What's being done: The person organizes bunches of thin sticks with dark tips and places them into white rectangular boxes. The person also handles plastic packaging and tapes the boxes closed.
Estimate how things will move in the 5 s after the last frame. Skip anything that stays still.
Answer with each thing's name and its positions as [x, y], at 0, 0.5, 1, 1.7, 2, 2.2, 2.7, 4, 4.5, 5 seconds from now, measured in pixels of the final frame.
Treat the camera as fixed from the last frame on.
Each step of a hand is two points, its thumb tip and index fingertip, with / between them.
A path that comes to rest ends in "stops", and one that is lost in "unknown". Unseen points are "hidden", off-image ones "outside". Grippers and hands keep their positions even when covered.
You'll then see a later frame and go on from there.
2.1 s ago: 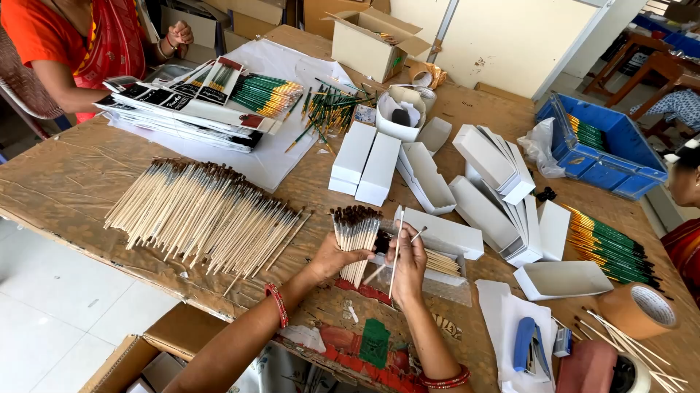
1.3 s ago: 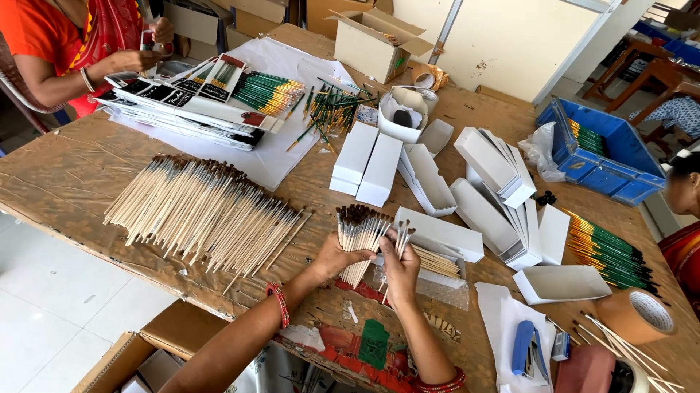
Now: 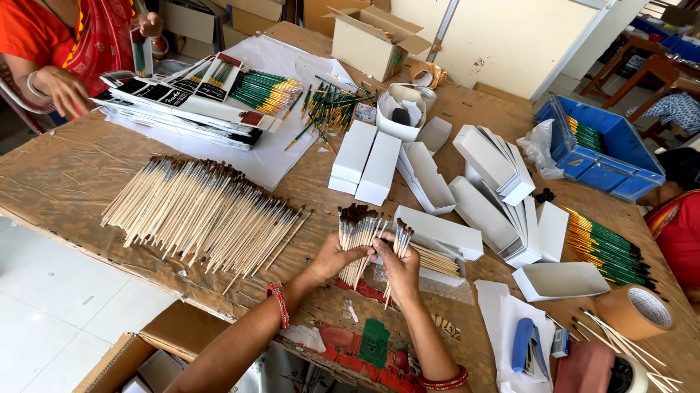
small bunch of wooden paintbrushes: [398, 255] [467, 258] [618, 287] [396, 245] [377, 252] [417, 235] [434, 258] hidden hidden hidden
single wooden paintbrush: hidden [436, 238] [606, 273] hidden hidden hidden hidden hidden hidden hidden
left hand: [370, 251]/[375, 244] [362, 262]/[364, 258] [373, 254]/[375, 247] [372, 253]/[373, 240] [356, 238]/[359, 234] [366, 246]/[366, 242] [376, 257]/[381, 250] [377, 253]/[375, 243] [376, 257]/[375, 246] [373, 251]/[375, 243]
right hand: [378, 243]/[379, 236] [457, 241]/[456, 235] [594, 279]/[599, 263] [391, 235]/[385, 230] [367, 255]/[360, 250] [418, 236]/[419, 222] [395, 234]/[392, 223] [392, 240]/[392, 229] [385, 241]/[386, 231] [398, 238]/[397, 230]

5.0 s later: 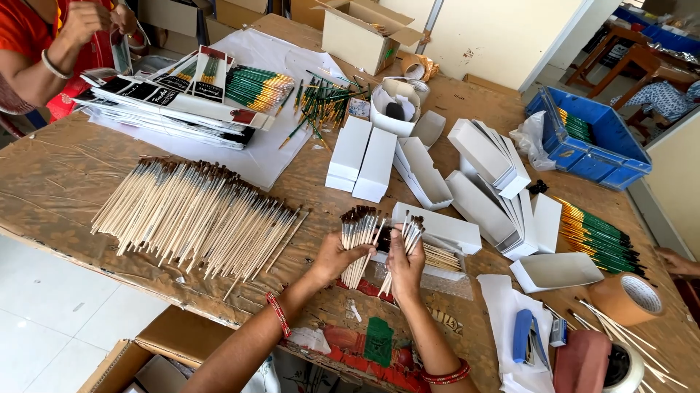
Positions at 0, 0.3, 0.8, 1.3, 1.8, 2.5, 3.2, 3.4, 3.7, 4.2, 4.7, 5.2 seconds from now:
thick bunch of wooden paintbrushes: [402, 251] [394, 249] [395, 249] [397, 252] [396, 253] [399, 252] [399, 253] [399, 253] [399, 253] [399, 253] [503, 253] [537, 239]
right hand: [395, 236]/[395, 228] [382, 241]/[381, 232] [384, 240]/[378, 234] [379, 244]/[380, 233] [379, 241]/[387, 223] [393, 238]/[396, 223] [386, 242]/[391, 231] [384, 241]/[391, 229] [382, 242]/[388, 230] [381, 239]/[388, 228] [483, 236]/[502, 222] [515, 238]/[525, 221]

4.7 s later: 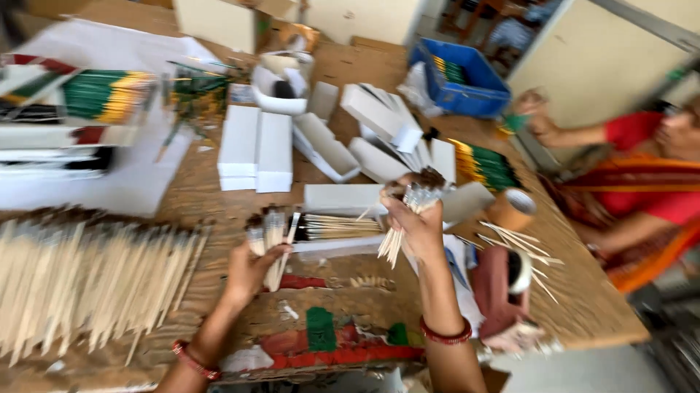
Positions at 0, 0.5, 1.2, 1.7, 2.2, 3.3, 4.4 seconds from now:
thick bunch of wooden paintbrushes: [409, 213] [435, 190] [318, 238] [324, 240] [322, 242] [309, 242] [329, 225]
left hand: [284, 249]/[284, 239] [290, 243]/[286, 233] [291, 246]/[291, 234] [283, 240]/[283, 228] [282, 241]/[287, 229] [282, 240]/[288, 226] [291, 249]/[304, 235]
right hand: [388, 202]/[401, 184] [417, 194]/[422, 176] [298, 232]/[299, 221] [303, 231]/[303, 221] [309, 231]/[312, 219] [286, 250]/[286, 240] [331, 237]/[328, 214]

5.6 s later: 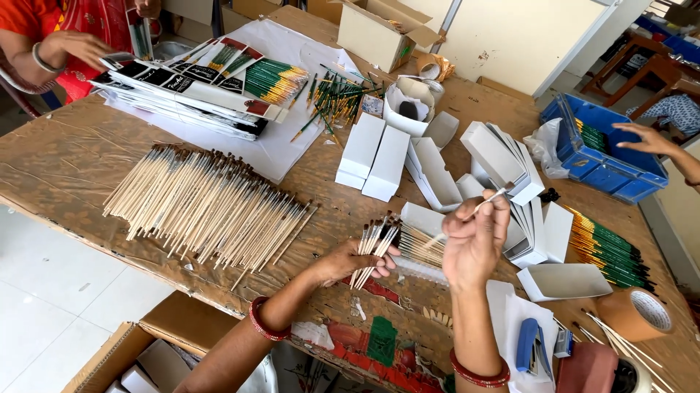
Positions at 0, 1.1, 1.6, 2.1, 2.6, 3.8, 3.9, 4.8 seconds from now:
bunch of wooden paintbrushes: [372, 251] [282, 219] [281, 223] hidden hidden hidden hidden hidden
thick bunch of wooden paintbrushes: [421, 246] [407, 237] [393, 232] [422, 283] [370, 301] [385, 273] [374, 271] [401, 332]
white cardboard box tray: [424, 255] [406, 242] [394, 238] [437, 241] [437, 241] [374, 338] [378, 341] [386, 336]
bubble wrap sheet: [421, 271] [421, 271] [421, 271] [421, 271] [421, 271] [371, 374] [364, 377] [401, 379]
small white paper sheet: hidden hidden hidden hidden hidden [395, 325] [382, 332] hidden
left hand: [381, 260]/[396, 253] [285, 230]/[277, 203] [291, 232]/[300, 212] [378, 282]/[381, 250] [383, 313]/[382, 306] [365, 300]/[371, 282] [370, 296]/[364, 277] [393, 355]/[395, 315]
right hand: [481, 208]/[477, 198] [437, 236]/[433, 226] [401, 248]/[405, 219] [404, 296]/[411, 267] outside/[479, 392] [399, 353]/[398, 345] [377, 358]/[375, 348] [455, 336]/[449, 321]

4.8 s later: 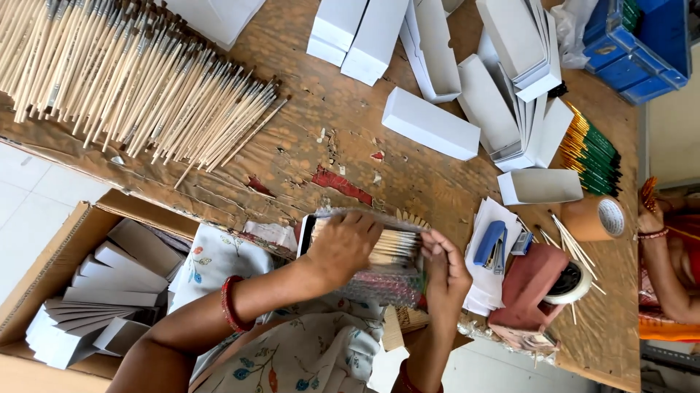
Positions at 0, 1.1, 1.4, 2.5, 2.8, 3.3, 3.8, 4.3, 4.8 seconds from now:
white cardboard box tray: [361, 246] [369, 237] [366, 239] [365, 238] [377, 230] [387, 240] [376, 229] [365, 242] [367, 237]
bubble wrap sheet: [372, 286] [360, 277] [358, 278] [355, 273] [357, 266] [345, 266] [360, 227] [359, 238] [378, 241]
small white paper sheet: hidden [481, 240] [479, 241] [367, 234] [379, 230] [398, 237] hidden hidden hidden
left hand: [366, 265]/[373, 226] [358, 245]/[374, 215] [356, 247]/[372, 218] [355, 247]/[358, 214] [356, 245]/[385, 240] [342, 307]/[389, 251] [358, 215]/[360, 178] [347, 226]/[368, 204] [354, 248]/[371, 230]
right hand: [434, 250]/[430, 235] [487, 240]/[487, 227] [484, 233]/[483, 228] [369, 248]/[379, 229] [398, 262]/[404, 245] [404, 288]/[408, 252] [423, 225]/[445, 193] [393, 235]/[394, 220] [430, 93]/[439, 77]

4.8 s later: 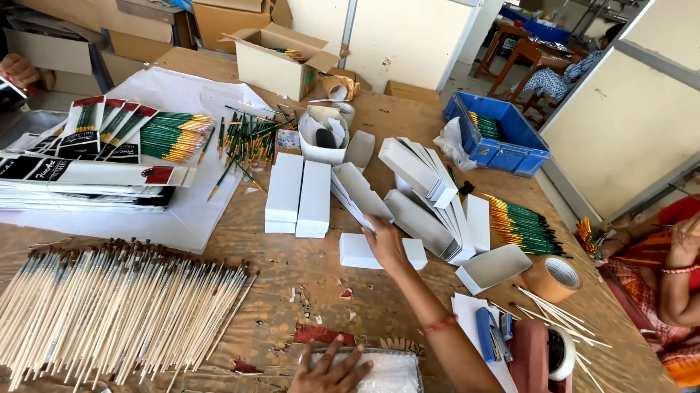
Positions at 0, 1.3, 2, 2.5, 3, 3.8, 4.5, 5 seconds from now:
white cardboard box tray: [366, 371] [365, 382] [354, 368] [352, 373] [344, 370] [473, 355] [506, 392] [500, 390]
white cardboard box lid: [362, 196] [368, 368] [352, 361] [350, 368] [339, 365] [462, 355] [497, 390] [495, 386]
white cardboard box lid: [354, 204] [406, 229] stops
strip of clear tape: hidden hidden hidden hidden hidden [586, 388] outside outside
left hand: [359, 389]/[367, 362] [332, 384]/[345, 355] outside unknown
right hand: [365, 228]/[366, 215] outside/[386, 349] outside/[287, 352] outside/[277, 365] outside/[380, 333] [573, 391]/[572, 388] outside outside

